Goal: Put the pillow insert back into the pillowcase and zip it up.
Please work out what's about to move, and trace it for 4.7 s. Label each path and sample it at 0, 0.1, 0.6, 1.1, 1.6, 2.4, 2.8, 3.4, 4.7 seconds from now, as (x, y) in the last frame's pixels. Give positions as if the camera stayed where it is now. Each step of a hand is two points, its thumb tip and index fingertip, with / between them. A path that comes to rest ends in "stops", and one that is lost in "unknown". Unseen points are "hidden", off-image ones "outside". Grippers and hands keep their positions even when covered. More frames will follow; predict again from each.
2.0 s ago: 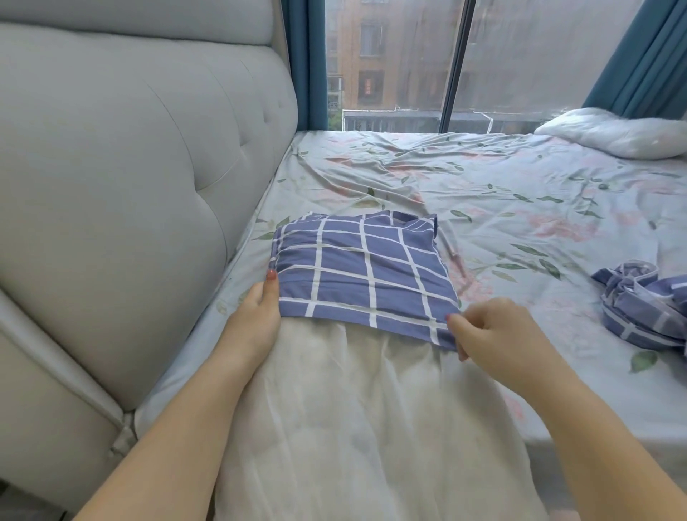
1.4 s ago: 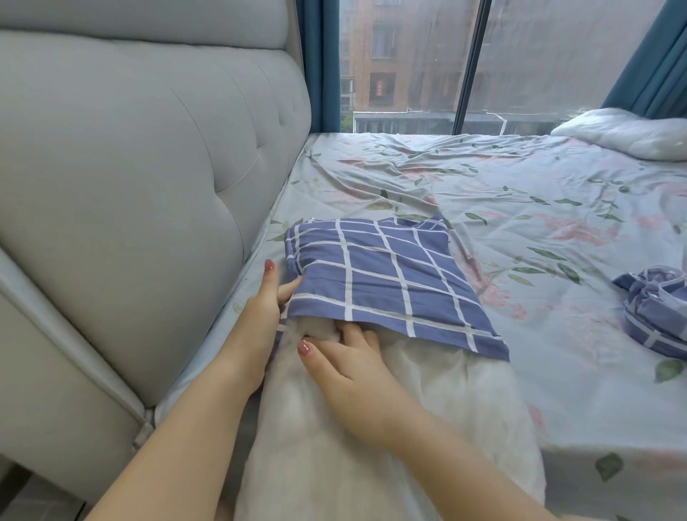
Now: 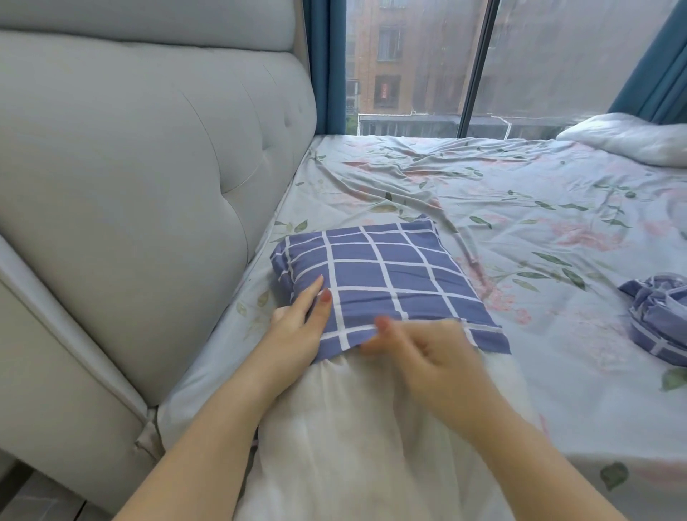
purple checked pillowcase: (386, 285) (378, 283) (399, 242) (392, 259) (377, 260) (373, 253) (373, 248) (385, 265) (415, 289)
white pillow insert: (370, 430) (385, 425) (405, 407) (404, 408) (410, 421) (409, 423) (403, 417) (401, 427) (401, 436)
left hand: (326, 287)/(324, 271) (324, 282)/(321, 267) (312, 248)/(312, 237) (322, 266)/(303, 262) (521, 335)/(505, 288) (489, 349)/(479, 293) (465, 329)/(436, 261) (418, 302)/(435, 321) (294, 261)/(344, 289)
right hand: (374, 314)/(372, 359) (466, 276)/(445, 311) (506, 244)/(483, 248) (504, 270)/(491, 272) (515, 263)/(450, 263) (526, 264)/(448, 259) (513, 261)/(441, 264) (513, 283)/(443, 339) (317, 371)/(311, 318)

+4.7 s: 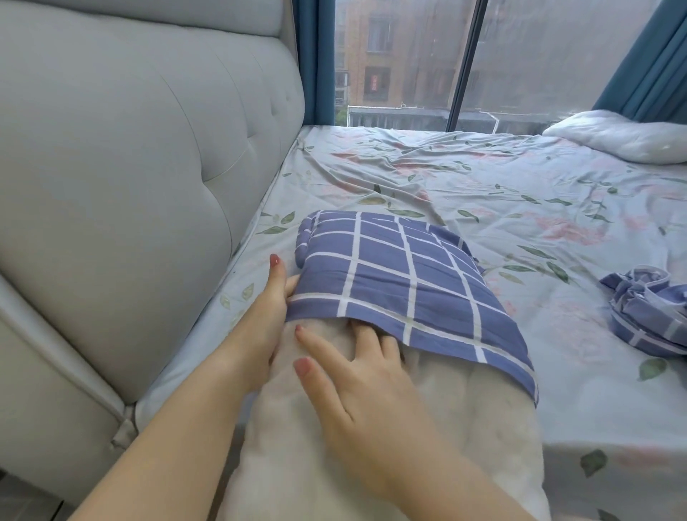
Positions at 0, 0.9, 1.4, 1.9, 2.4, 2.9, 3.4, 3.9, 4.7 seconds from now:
purple checked pillowcase: (403, 281) (410, 290) (396, 286) (390, 285) (459, 249) (494, 273) (495, 322) (476, 326) (426, 339)
white pillow insert: (386, 430) (365, 433) (364, 442) (390, 432) (405, 395) (420, 377) (291, 249) (282, 260) (427, 200)
left hand: (278, 252)/(331, 281) (298, 285)/(344, 346) (349, 304)/(304, 312) (353, 297)/(329, 292) (350, 267)/(335, 261) (382, 313)/(375, 346) (341, 260)/(334, 300) (403, 303)/(400, 320) (366, 273)/(352, 272)
right hand: (300, 365)/(295, 311) (360, 306)/(352, 302) (379, 316)/(378, 352) (449, 287)/(458, 274) (537, 241)/(564, 227) (511, 277)/(541, 274) (385, 322)/(374, 350) (482, 295)/(538, 295) (387, 346)/(405, 349)

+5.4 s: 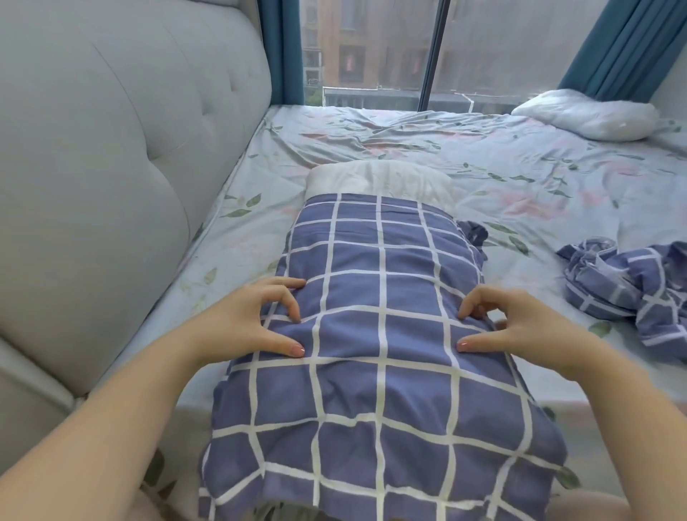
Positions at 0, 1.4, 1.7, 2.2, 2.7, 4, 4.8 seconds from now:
purple checked pillowcase: (381, 328) (381, 315) (374, 303) (374, 311) (376, 312) (373, 302) (376, 299)
left hand: (303, 351)/(301, 325) (320, 308)/(313, 300) (308, 273)/(298, 283) (305, 287)/(294, 284) (268, 328)/(257, 327) (279, 271)/(281, 264) (307, 269)/(298, 261)
right hand: (455, 347)/(457, 323) (448, 283)/(466, 297) (438, 268)/(451, 282) (472, 350)/(493, 349) (487, 336)/(500, 342) (461, 285)/(464, 289) (467, 267)/(469, 276)

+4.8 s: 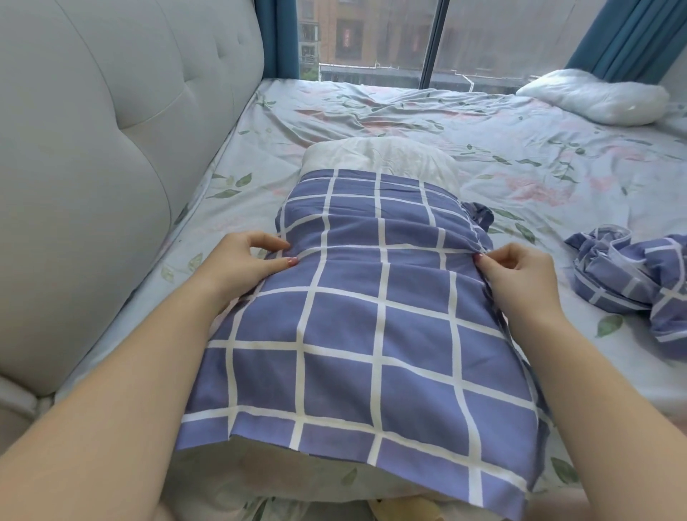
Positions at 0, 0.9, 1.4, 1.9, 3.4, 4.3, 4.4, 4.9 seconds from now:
purple checked pillowcase: (376, 290) (376, 269) (368, 276) (357, 314) (367, 319) (366, 328) (371, 322) (367, 296)
left hand: (301, 257)/(291, 248) (304, 240)/(305, 239) (293, 253)/(278, 258) (288, 322)/(276, 310) (280, 300)/(287, 271) (270, 319)/(269, 318) (270, 304)/(264, 308) (269, 251)/(259, 257)
right hand: (476, 257)/(478, 266) (450, 250)/(456, 238) (446, 270)/(470, 275) (422, 341)/(422, 322) (436, 241)/(440, 223) (464, 374)/(515, 375) (475, 353)/(514, 365) (474, 287)/(485, 303)

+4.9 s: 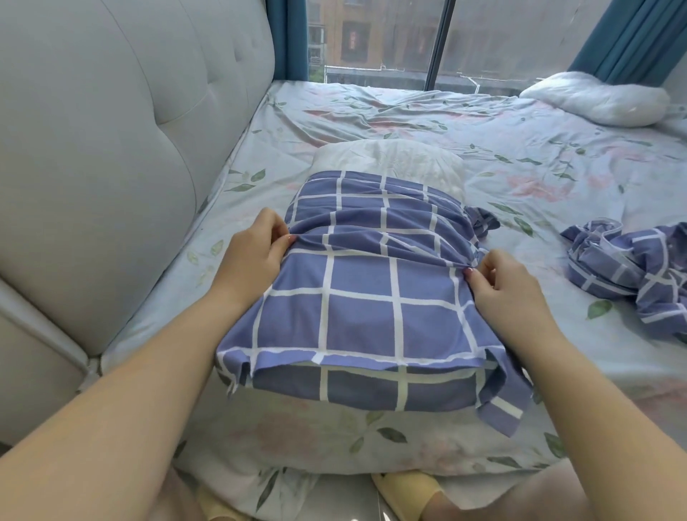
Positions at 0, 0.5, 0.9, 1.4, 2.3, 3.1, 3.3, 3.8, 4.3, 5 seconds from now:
purple checked pillowcase: (376, 274) (374, 278) (375, 290) (376, 287) (372, 293) (370, 275) (370, 279) (371, 281) (374, 266) (373, 274)
left hand: (289, 233)/(280, 238) (296, 261)/(283, 259) (261, 307)/(248, 303) (254, 284)/(246, 291) (227, 335)/(241, 336) (255, 278)/(262, 286) (256, 257)/(263, 246) (271, 262)/(269, 263) (276, 235)/(273, 241) (297, 265)/(246, 275)
right hand: (471, 266)/(481, 281) (446, 287)/(467, 299) (468, 317)/(499, 328) (508, 367)/(531, 376) (520, 395)/(495, 366) (494, 353)/(495, 348) (479, 310)/(475, 294) (463, 314)/(465, 318) (479, 265)/(481, 269) (467, 263)/(460, 275)

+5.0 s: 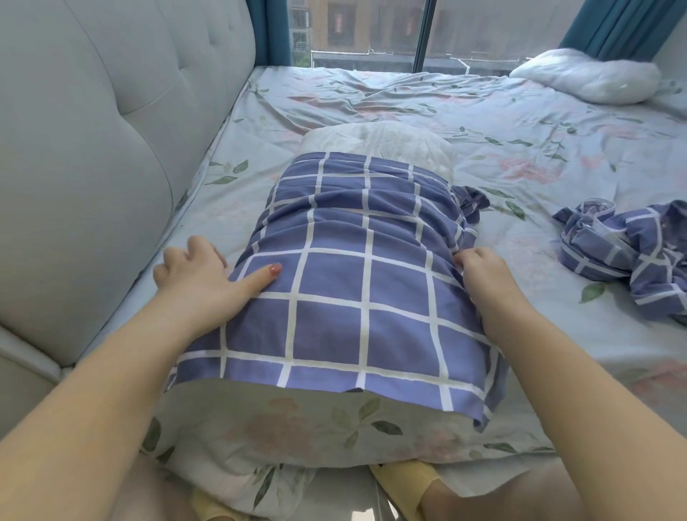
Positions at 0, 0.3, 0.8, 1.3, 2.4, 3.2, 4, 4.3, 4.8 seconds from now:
purple checked pillowcase: (360, 266) (363, 271) (346, 199) (329, 255) (307, 231) (375, 133) (376, 186) (378, 181) (375, 186)
white pillow insert: (377, 143) (379, 142) (434, 165) (501, 194) (482, 282) (396, 297) (379, 347) stops
left hand: (279, 261)/(226, 274) (284, 284)/(286, 374) (292, 196)/(260, 188) (268, 250)/(261, 282) (293, 261)/(286, 339) (304, 140)/(312, 150) (321, 240)/(318, 225) (310, 221)/(310, 234) (311, 212)/(296, 251)
right hand: (457, 251)/(450, 263) (431, 215)/(466, 229) (437, 188)/(450, 187) (456, 199)/(421, 240) (485, 175)/(455, 218) (501, 217)/(418, 227) (444, 246)/(441, 242) (445, 239)/(447, 254) (435, 212)/(455, 239)

